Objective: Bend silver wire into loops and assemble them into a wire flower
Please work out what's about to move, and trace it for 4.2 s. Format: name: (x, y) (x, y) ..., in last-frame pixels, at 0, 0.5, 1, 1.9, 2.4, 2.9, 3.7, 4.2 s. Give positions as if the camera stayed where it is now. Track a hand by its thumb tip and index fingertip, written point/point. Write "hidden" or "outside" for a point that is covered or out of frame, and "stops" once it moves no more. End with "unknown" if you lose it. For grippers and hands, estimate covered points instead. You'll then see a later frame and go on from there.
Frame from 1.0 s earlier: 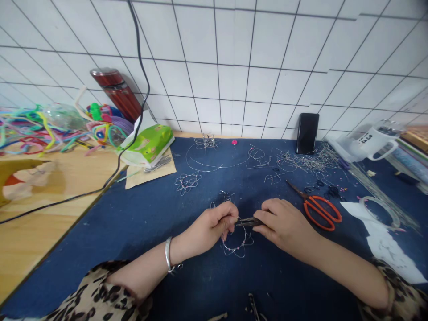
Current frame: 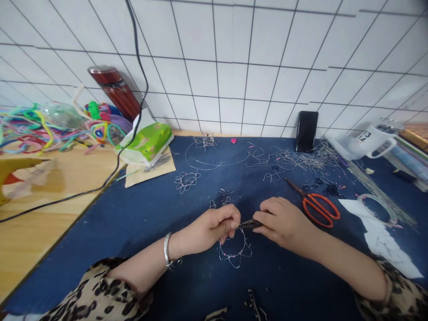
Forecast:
left hand: (237, 221)/(235, 230) (237, 219)/(239, 222) (236, 220)/(238, 221) stops

